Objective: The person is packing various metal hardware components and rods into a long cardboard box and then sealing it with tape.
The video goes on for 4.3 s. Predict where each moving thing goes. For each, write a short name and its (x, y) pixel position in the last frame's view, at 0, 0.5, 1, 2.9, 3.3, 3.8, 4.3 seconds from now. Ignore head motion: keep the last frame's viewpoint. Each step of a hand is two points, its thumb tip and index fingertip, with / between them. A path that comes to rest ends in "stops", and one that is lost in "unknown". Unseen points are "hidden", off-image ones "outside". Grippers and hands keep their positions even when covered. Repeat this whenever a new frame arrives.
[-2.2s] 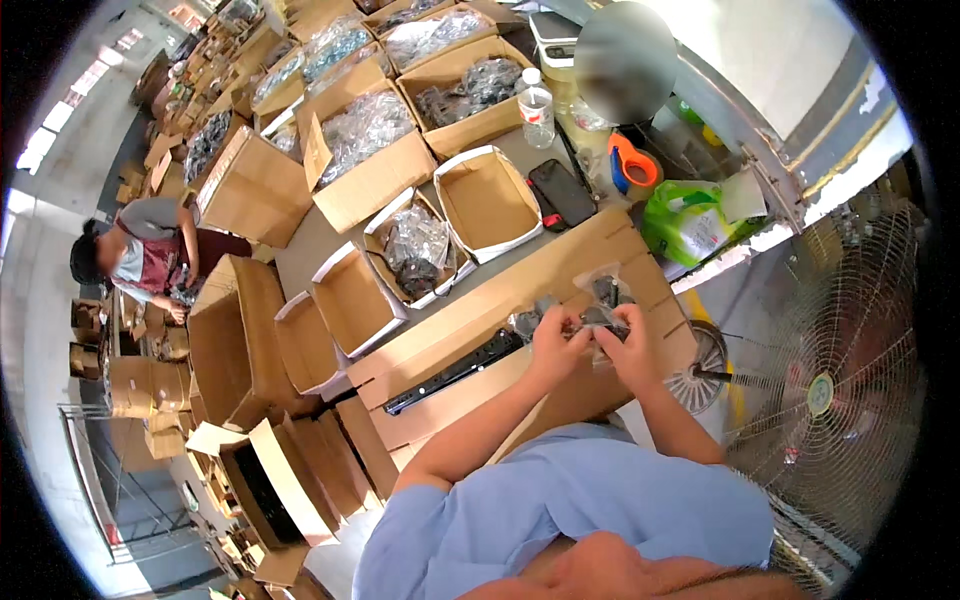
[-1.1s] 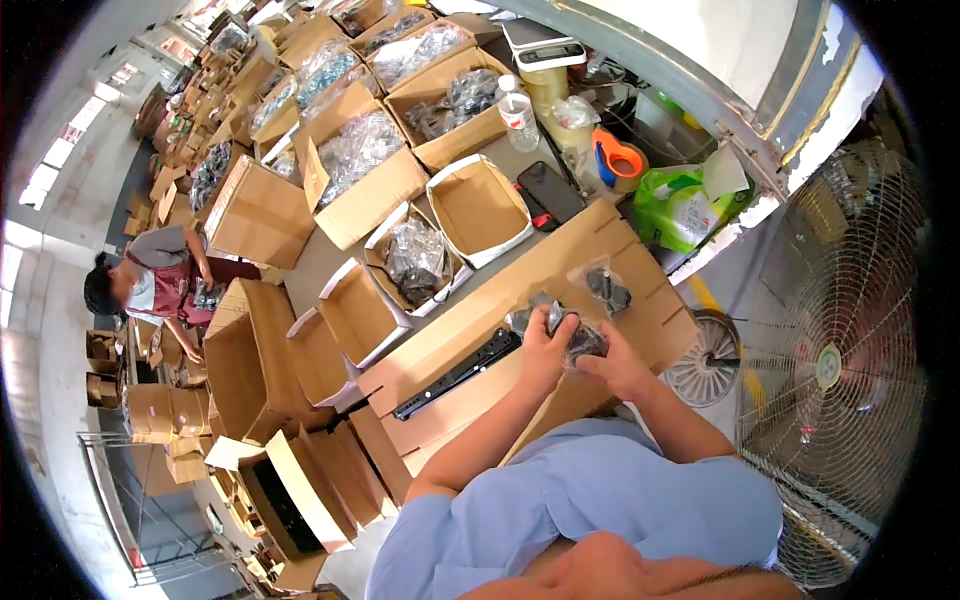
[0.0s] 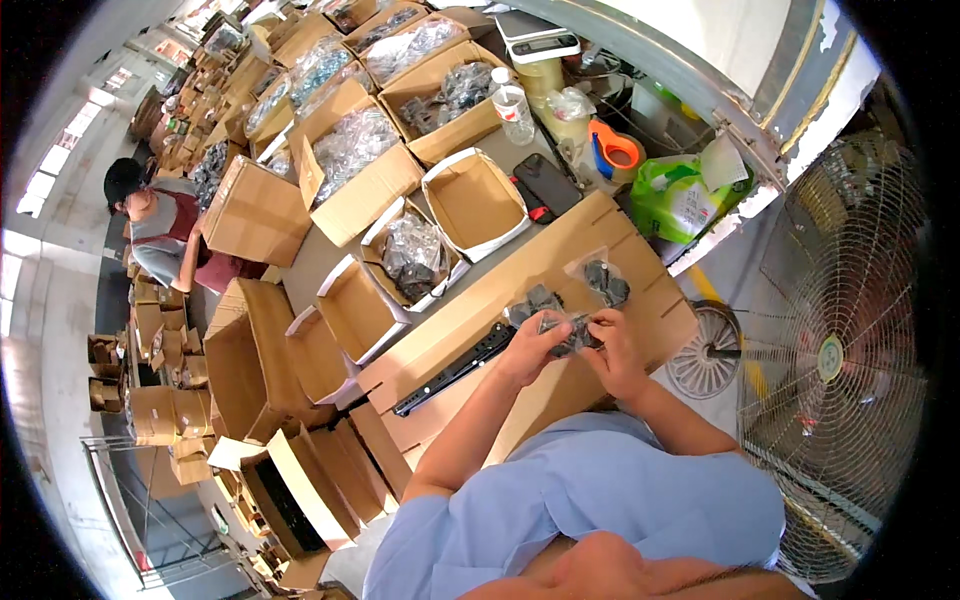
clear bag of dark parts: (570, 333) (564, 326) (560, 326) (524, 332) stops
clear bag of silver brackets: hidden hidden hidden (435, 283) (505, 386) stops
black hex keys: hidden hidden hidden (401, 369) (413, 374) (402, 252) (413, 247)
left hand: (567, 322)/(568, 314) (590, 292)/(582, 287) (556, 286)/(543, 268) (419, 379)/(426, 373) (427, 383)/(433, 379) (413, 272)/(411, 271) (427, 266)/(420, 268)
right hand: (584, 351)/(592, 326) (584, 334)/(596, 314) (569, 308)/(578, 270) (461, 301)/(442, 285) (467, 341)/(460, 333) (434, 244)/(430, 228) (432, 241)/(425, 229)

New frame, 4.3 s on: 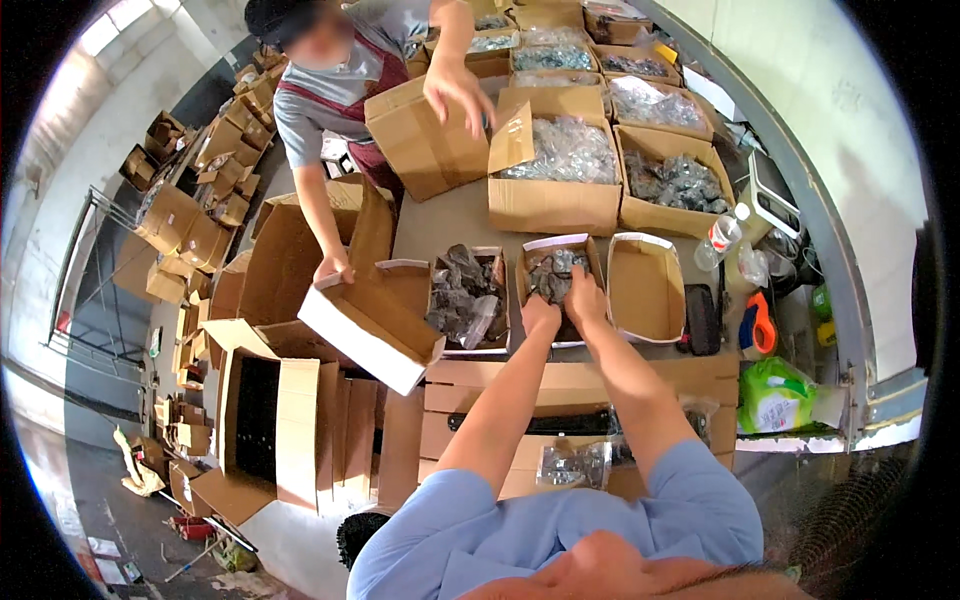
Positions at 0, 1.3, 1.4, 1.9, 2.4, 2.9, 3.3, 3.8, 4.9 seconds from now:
white cardboard tray: (559, 285) (559, 285) (559, 285) (559, 285) (559, 285) (559, 285) (559, 285) (564, 281) (554, 435)
black hex keys: (554, 280) (590, 409) (582, 421) (544, 469) (586, 455) hidden hidden hidden hidden
clear bags of screws: (555, 270) (555, 270) (555, 270) (555, 270) (555, 270) (555, 270) (555, 270) (564, 282) (518, 516)
left hand: (552, 306)/(543, 302) (589, 420)/(594, 420) (588, 427)/(594, 426) (565, 429)/(569, 436) (576, 431)/(570, 433) (505, 506)/(539, 479) (495, 515)/(533, 467) (563, 482)/(564, 444) (497, 497)/(501, 485)
right hand: (575, 289)/(576, 275) (605, 403)/(593, 404) (597, 417)/(583, 422) (617, 441)/(601, 461) (584, 457)/(578, 455) (645, 444)/(655, 423) (600, 342)/(598, 345) (581, 316)/(573, 320) (610, 444)/(622, 410)

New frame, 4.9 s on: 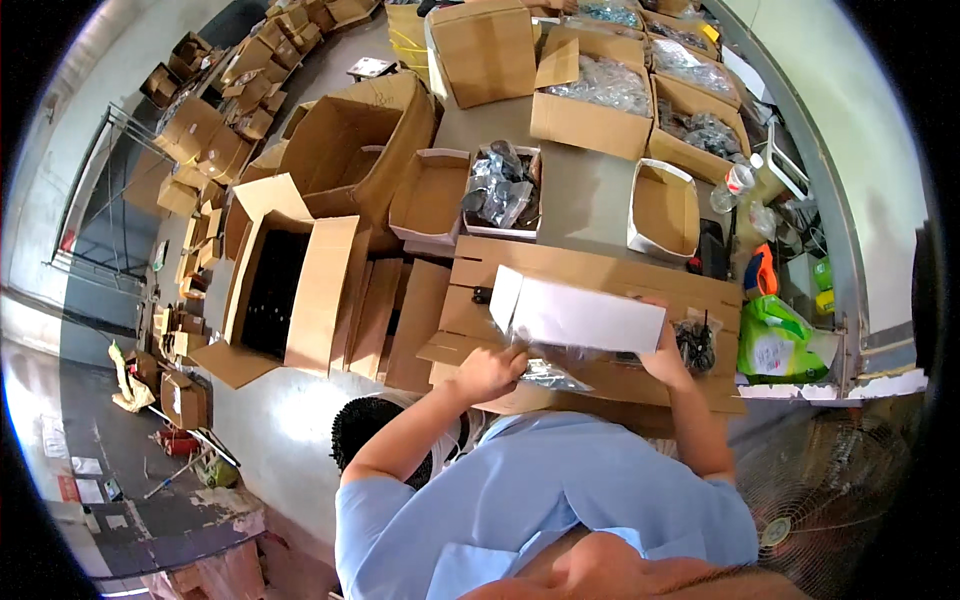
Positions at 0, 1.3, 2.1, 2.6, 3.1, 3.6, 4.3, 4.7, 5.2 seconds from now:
long cardboard box: (588, 327) (588, 327) (588, 327) (592, 331) (592, 330) (597, 340) (602, 335) (605, 337) (603, 344)
white cardboard tray: (578, 315) (588, 201) stops
clear bags of screws: (547, 369) (535, 321) (562, 317) (639, 311) (639, 311) hidden hidden hidden hidden
left hand: (511, 379)/(518, 365) (510, 401)/(510, 378) (553, 352)/(568, 319) (536, 385)/(557, 369) (556, 342)/(569, 290) (560, 364)/(572, 321) (628, 373)/(655, 342) (636, 374)/(661, 342) (651, 383)/(675, 351)
right hand: (626, 337)/(642, 302) (563, 323)/(565, 308) (641, 314)/(638, 297) (649, 282)/(656, 266) (640, 374)/(659, 319) (634, 364)/(654, 333) (674, 382)/(683, 336) (675, 382)/(681, 350) (675, 386)/(688, 326)

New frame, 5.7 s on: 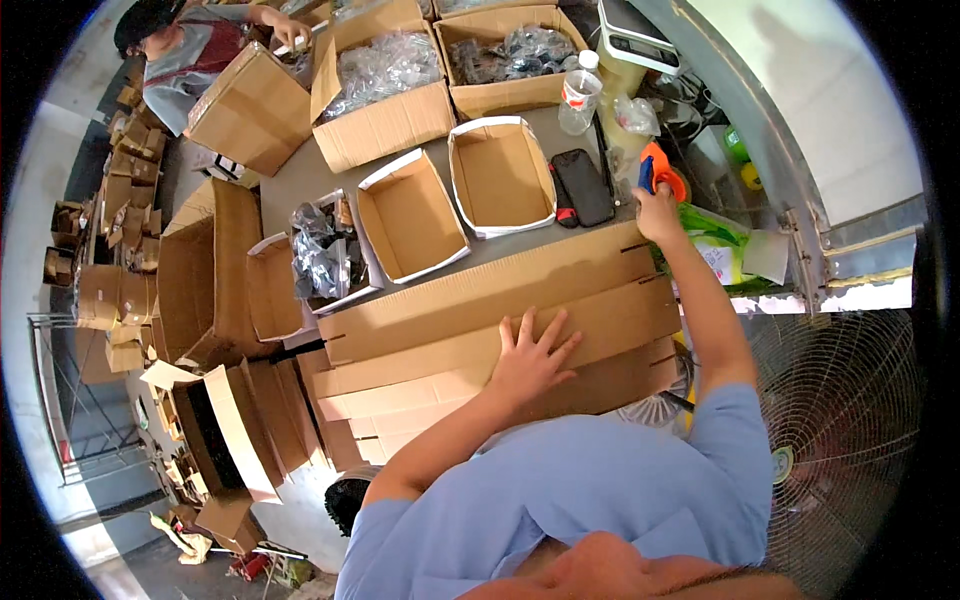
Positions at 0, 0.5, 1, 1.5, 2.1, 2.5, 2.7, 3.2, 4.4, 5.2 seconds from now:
long cardboard box: (502, 355) (490, 357) (491, 360) (495, 352) (486, 354) (457, 365) (457, 364) (458, 356) (480, 336) (461, 345)
orange and blue tape dispenser: (662, 175) (623, 250) (586, 311) (599, 425) (593, 439) (408, 342) (419, 348) (427, 436) (469, 316) (469, 316)
left hand: (570, 374)/(578, 334) (571, 373)/(572, 336) (575, 366)/(569, 335) (565, 362)/(559, 328) (575, 353)/(579, 306) (413, 395)/(410, 362) (420, 397)/(415, 366) (420, 390)/(411, 357) (388, 372)/(356, 384) (361, 366)/(373, 365)
right hand: (636, 207)/(632, 190) (627, 226)/(625, 201) (570, 281)/(575, 278) (600, 412)/(594, 377) (593, 418)/(587, 396) (389, 319)/(402, 308) (392, 327)/(411, 317) (413, 420)/(416, 397) (366, 371)/(347, 366) (342, 358)/(364, 344)

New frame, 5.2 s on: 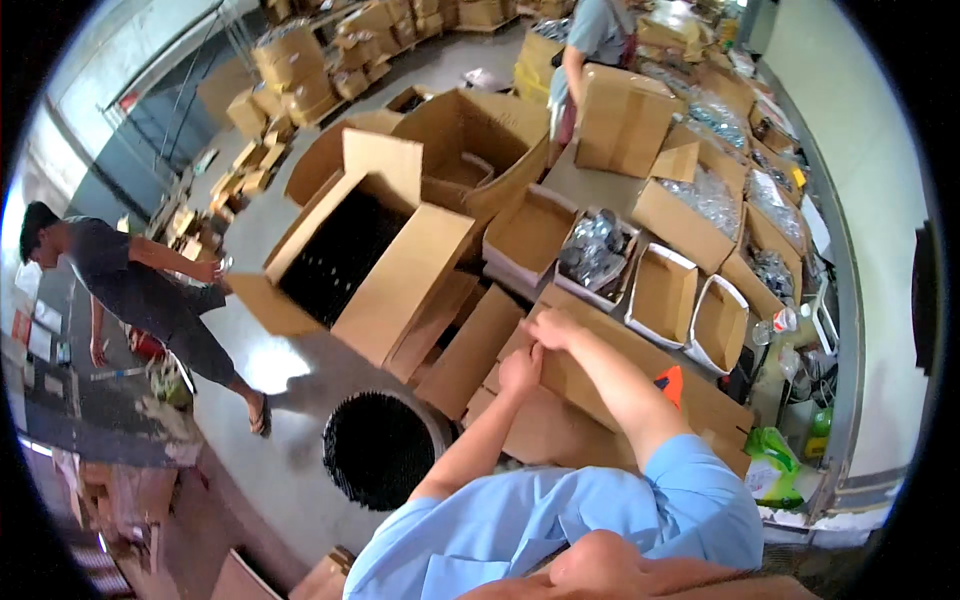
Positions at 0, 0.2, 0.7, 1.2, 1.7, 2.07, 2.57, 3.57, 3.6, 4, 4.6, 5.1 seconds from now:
long cardboard box: (618, 399) (613, 392) (623, 397) (619, 402) (619, 399) (623, 403) (631, 416) (619, 437) (616, 432) (633, 447) (616, 440) (614, 446)
orange and blue tape dispenser: (669, 385) (669, 385) (660, 405) (563, 345) (556, 343) (579, 365) (603, 379) (665, 458) (665, 458) (665, 458) (665, 458) (651, 455)
left hand: (541, 343)/(535, 351) (542, 344)/(535, 352) (541, 345)/(524, 327) (518, 324)/(535, 332) (515, 315)/(528, 325) (528, 328)/(532, 331) (530, 338)/(521, 337) (577, 438)/(618, 405) (570, 430)/(608, 400) (674, 461)/(701, 445) (671, 463)/(679, 444) (667, 465)/(671, 459)
right hand: (523, 323)/(539, 332) (526, 314)/(532, 315) (639, 403)/(640, 387) (572, 374)/(585, 338) (572, 371)/(561, 332) (595, 389)/(580, 350) (602, 388)/(585, 367) (713, 493)/(725, 489) (695, 500)/(707, 498) (665, 468)/(685, 469) (656, 469)/(659, 477) (640, 461)/(646, 446)

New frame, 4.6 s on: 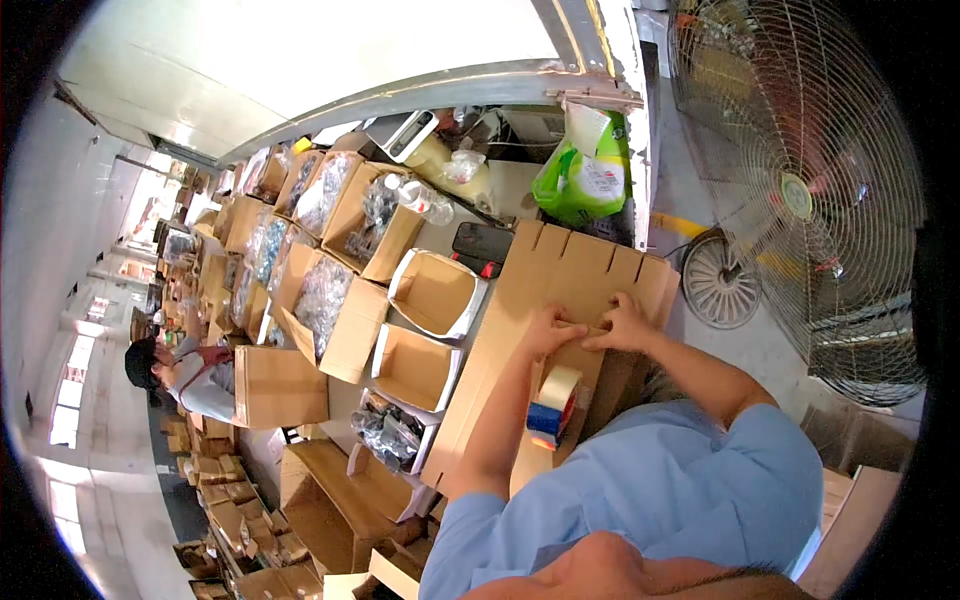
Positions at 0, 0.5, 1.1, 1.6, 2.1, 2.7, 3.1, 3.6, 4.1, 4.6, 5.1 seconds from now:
long cardboard box: (558, 402) (564, 414) (571, 432) (554, 416) (558, 411) (567, 420) (619, 495) (709, 536) (755, 553) (772, 541) (769, 540)
orange and blue tape dispenser: (554, 406) (548, 419) (601, 269) (600, 262) (543, 284) (536, 288) (536, 288) hidden hidden hidden hidden
left hand: (584, 327)/(566, 308) (586, 331)/(580, 324) (580, 332)/(579, 333) (618, 347)/(590, 331) (559, 450)/(522, 440) (524, 558)/(526, 550) outside (755, 575)/(739, 568) (765, 571)/(761, 561) (780, 557)/(781, 547) (782, 494)/(784, 482)
right hand: (591, 347)/(605, 326) (558, 424)/(546, 408) (600, 260)/(606, 250) (580, 266)/(594, 248) (574, 313)/(573, 301) (568, 282)/(559, 278) (574, 418)/(547, 406) (678, 560)/(645, 563) (753, 586)/(728, 592) (760, 572)/(739, 575) (729, 521)/(719, 518)

